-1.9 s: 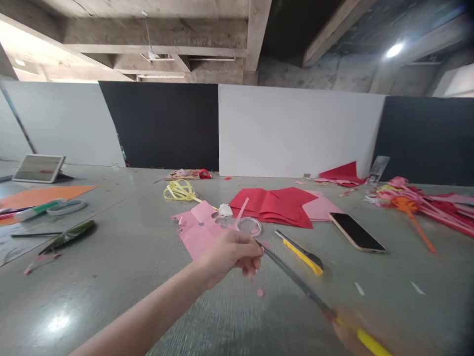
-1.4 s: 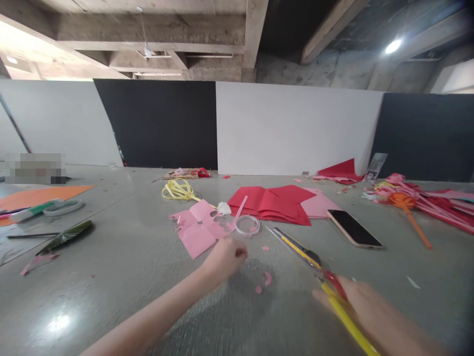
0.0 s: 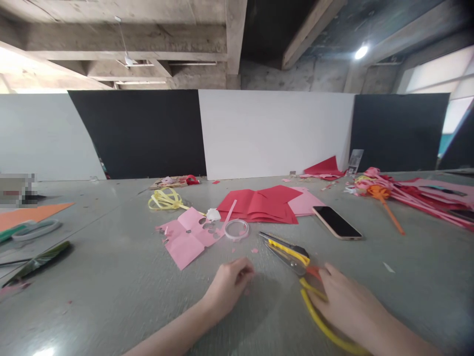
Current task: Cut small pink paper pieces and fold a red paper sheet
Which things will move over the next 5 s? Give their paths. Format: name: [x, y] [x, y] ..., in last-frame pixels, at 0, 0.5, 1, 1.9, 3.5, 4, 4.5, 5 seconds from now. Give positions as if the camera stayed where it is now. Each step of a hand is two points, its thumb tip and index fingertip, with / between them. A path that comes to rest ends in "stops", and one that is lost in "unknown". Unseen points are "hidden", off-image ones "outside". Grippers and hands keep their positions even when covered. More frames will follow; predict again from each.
small pink paper circle: [252, 274] [253, 273] [254, 275] [257, 271] [241, 236] stops
left hand: [252, 275]/[254, 281] [258, 274]/[247, 270] [255, 279]/[247, 268] [255, 271]/[249, 267] [231, 227]/[229, 227] unknown
right hand: [314, 287]/[319, 286] [273, 279]/[268, 276] [255, 272]/[257, 281] [263, 267]/[261, 258] [239, 232]/[241, 233] [240, 231]/[242, 234] [242, 236]/[241, 237] [243, 234]/[240, 236]

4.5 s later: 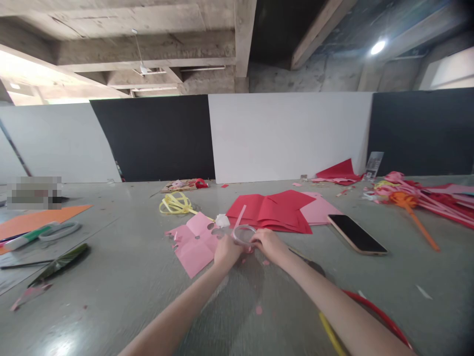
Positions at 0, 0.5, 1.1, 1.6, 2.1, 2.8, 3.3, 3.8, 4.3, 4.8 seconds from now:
small pink paper circle: [249, 249] [249, 246] [254, 242] [253, 243] [253, 244] [252, 244] [253, 243] [253, 243] [261, 233] [259, 239]
left hand: [244, 236]/[241, 233] [249, 250]/[249, 250] stops
right hand: [253, 244]/[251, 245] [254, 242]/[251, 244] [258, 240]/[256, 241] [257, 249]/[255, 249] [257, 243]/[255, 241] [252, 244]/[254, 246] [254, 241]/[254, 243] [252, 243]/[255, 244] [260, 228]/[262, 231] [256, 236]/[256, 237]

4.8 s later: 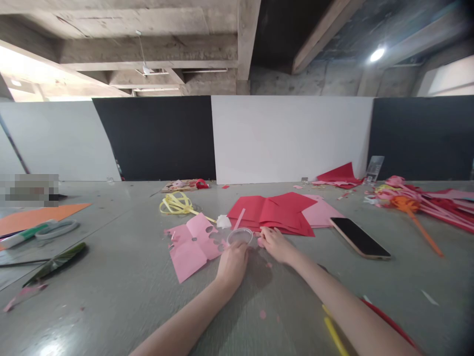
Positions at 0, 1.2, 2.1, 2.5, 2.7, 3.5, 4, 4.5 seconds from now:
small pink paper circle: [261, 241] [263, 230] [260, 246] [259, 244] [263, 223] [282, 322] [273, 317] [279, 304]
left hand: [252, 252]/[250, 246] [250, 253]/[247, 246] [253, 252]/[251, 245] [252, 249]/[250, 246] [248, 247]/[252, 244] [241, 297]/[244, 273] [276, 317]/[273, 304] [266, 313]/[272, 316]
right hand: [258, 237]/[258, 239] [266, 232]/[264, 236] [261, 241]/[260, 245] [261, 237]/[262, 240] [266, 220]/[268, 223] [288, 319]/[291, 321] [279, 311]/[276, 314] [283, 299]/[283, 298]

